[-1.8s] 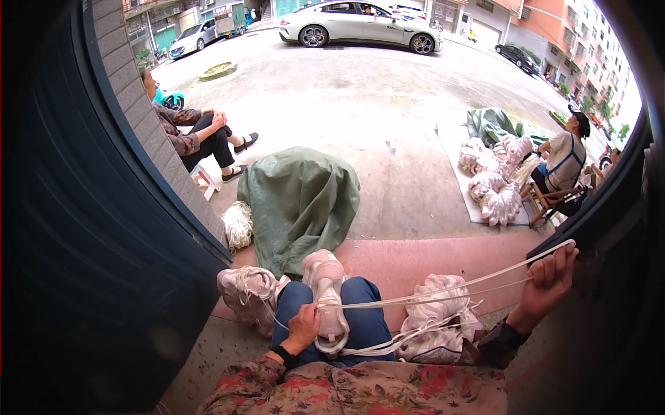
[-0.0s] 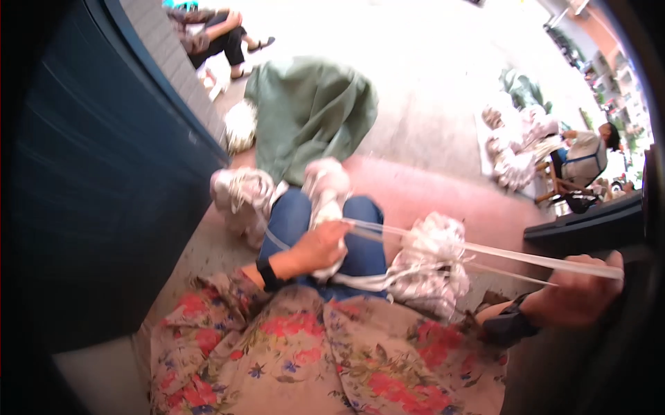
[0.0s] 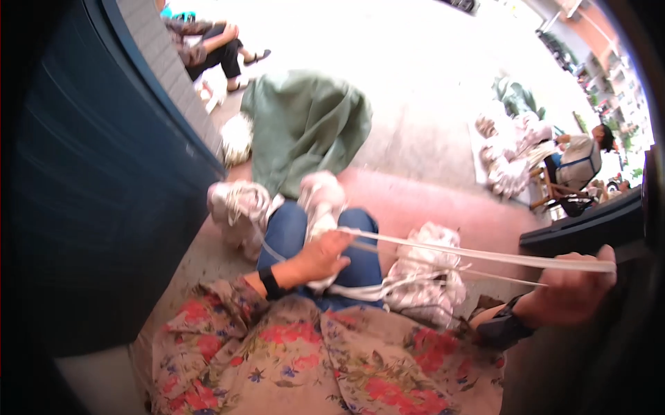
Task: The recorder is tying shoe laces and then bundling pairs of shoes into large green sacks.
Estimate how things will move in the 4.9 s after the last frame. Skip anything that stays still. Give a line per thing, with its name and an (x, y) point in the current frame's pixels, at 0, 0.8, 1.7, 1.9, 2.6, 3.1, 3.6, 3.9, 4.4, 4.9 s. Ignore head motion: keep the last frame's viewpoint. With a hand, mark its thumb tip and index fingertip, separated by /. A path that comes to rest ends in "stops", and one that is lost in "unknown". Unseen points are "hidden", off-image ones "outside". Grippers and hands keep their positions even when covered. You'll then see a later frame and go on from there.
white shoelace: (436, 247) (282, 227) (319, 231) (318, 233) (321, 230) (325, 231) (334, 226) (329, 230) (324, 228) (345, 232)
left hand: (344, 252)/(351, 236) (134, 182)/(143, 181) (296, 242)/(297, 242) (297, 241)/(297, 242) (306, 240)/(300, 240) (317, 238)/(313, 235) (329, 228)/(329, 225) (323, 226)/(319, 227) (330, 222)/(325, 225) (347, 226)/(346, 217)
right hand: (603, 265)/(604, 252) (474, 217)/(470, 217) (341, 237)/(341, 235) (340, 237)/(340, 236) (335, 239)/(341, 240) (334, 248)/(337, 242) (334, 250)/(333, 242) (333, 250)/(332, 239) (330, 249)/(327, 243) (346, 257)/(345, 252)

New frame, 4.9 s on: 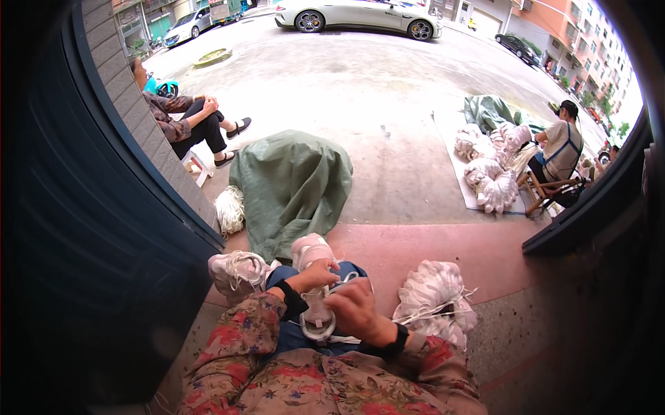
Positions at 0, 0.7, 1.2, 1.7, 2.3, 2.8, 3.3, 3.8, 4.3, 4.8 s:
white shoelace: (335, 284) (329, 293) (314, 292) (315, 288) (312, 288) (339, 291) (315, 293) stops
left hand: (339, 279)/(339, 271) (310, 287)/(310, 283) (303, 293)/(302, 290) (300, 295)/(296, 299) (279, 289)/(281, 286) (306, 288)/(307, 288) (241, 243)/(245, 249) (281, 283)/(285, 285) (309, 301)/(306, 302) (310, 301)/(306, 302)
right hand: (332, 306)/(328, 301) (562, 234)/(556, 228) (324, 311)/(326, 312) (313, 302)/(314, 299) (343, 274)/(342, 280) (518, 233)/(511, 243) (396, 256)/(392, 250) (328, 304)/(335, 306) (332, 302)/(337, 305) (322, 303)/(324, 290)

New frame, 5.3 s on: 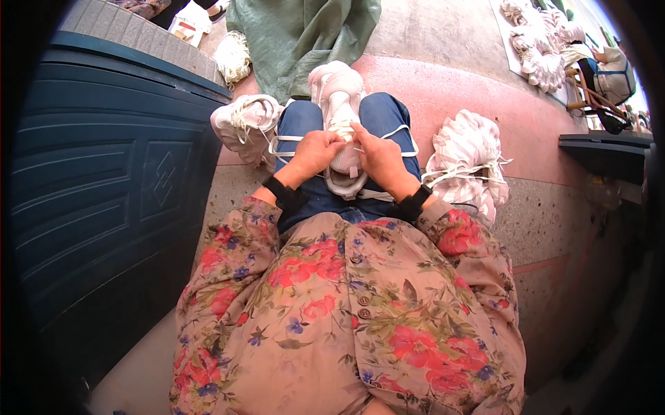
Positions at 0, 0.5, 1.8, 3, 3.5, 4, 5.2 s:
white shoelace: (342, 132) (343, 131) (345, 109) (335, 133) (342, 135) (335, 139) (337, 143)
left hand: (343, 144)/(341, 144) (338, 147)/(331, 148) (249, 24)/(256, 26) (316, 137)/(315, 112) (328, 147)/(328, 118) (324, 142)/(323, 121) (320, 142)/(322, 139)
right hand: (363, 149)/(355, 124) (364, 151)/(356, 123) (383, 118)/(384, 118) (354, 136)/(349, 130) (354, 138)/(350, 129) (342, 144)/(347, 135) (359, 143)/(351, 131)

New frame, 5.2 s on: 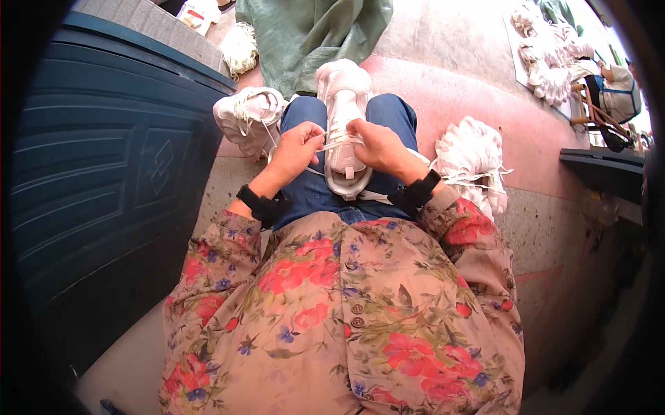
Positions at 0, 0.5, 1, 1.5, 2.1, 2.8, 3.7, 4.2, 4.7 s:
white shoelace: (339, 140) (342, 128) (346, 121) (349, 128) (348, 131) (329, 144) (355, 137) (341, 134) (340, 133)
left hand: (322, 138)/(324, 135) (341, 148)/(341, 142) (351, 142)/(354, 138) (344, 143)/(347, 134) (346, 140)/(349, 132) (211, 116)/(218, 106) (355, 140)/(357, 134) (325, 151)/(330, 142) (328, 147)/(333, 138)
right hand: (361, 142)/(353, 128) (357, 127)/(353, 115) (395, 92)/(410, 71) (357, 127)/(353, 121) (351, 138)/(345, 132) (357, 144)/(357, 127) (370, 139)/(367, 132) (358, 129)/(356, 121) (346, 131)/(343, 123)

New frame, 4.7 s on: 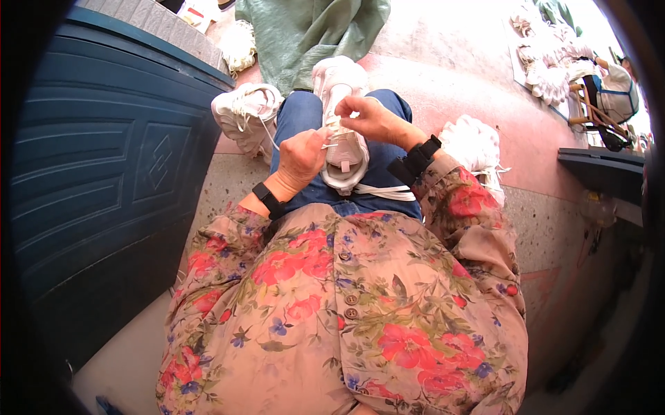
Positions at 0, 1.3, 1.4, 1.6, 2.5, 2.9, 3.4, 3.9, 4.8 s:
white shoelace: (336, 127) (332, 137) (333, 137) (344, 134) (344, 134) (343, 133) (343, 135) (343, 134) (363, 139)
left hand: (324, 140)/(328, 132) (162, 140)/(167, 137) (182, 138)/(187, 136) (295, 149)/(296, 148) (330, 139)/(325, 141) (329, 152)/(321, 146) (314, 139)/(313, 138) (317, 138)/(320, 133) (353, 136)/(353, 132)
right hand: (342, 125)/(339, 118) (406, 122)/(412, 114) (417, 120)/(423, 112) (526, 120)/(524, 112) (386, 141)/(384, 132) (557, 143)/(552, 124) (380, 157)/(378, 154) (364, 136)/(368, 129) (373, 150)/(374, 142)

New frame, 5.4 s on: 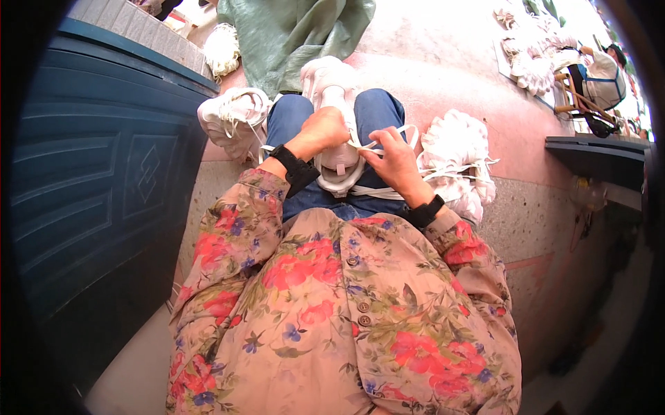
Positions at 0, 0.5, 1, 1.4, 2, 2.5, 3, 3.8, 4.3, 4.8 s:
white shoelace: (355, 141) (340, 134) (359, 139) (357, 114) (344, 117) (370, 127) (345, 132) (328, 133) (323, 137) (333, 107)
left hand: (342, 134)/(338, 131) (315, 131)/(313, 129) (343, 140)/(341, 139) (347, 123)/(342, 121) (357, 96)/(358, 93) (366, 123)/(365, 108) (309, 132)/(314, 123) (303, 139)/(304, 136) (302, 137)/(297, 138) (312, 120)/(319, 100)
right hand: (368, 146)/(374, 137) (369, 148)/(369, 155) (376, 144)/(374, 143) (363, 138)/(361, 138) (360, 142)/(354, 133) (453, 80)/(465, 71) (469, 92)/(452, 92) (329, 149)/(331, 148) (432, 113)/(408, 105) (413, 35)/(387, 34)

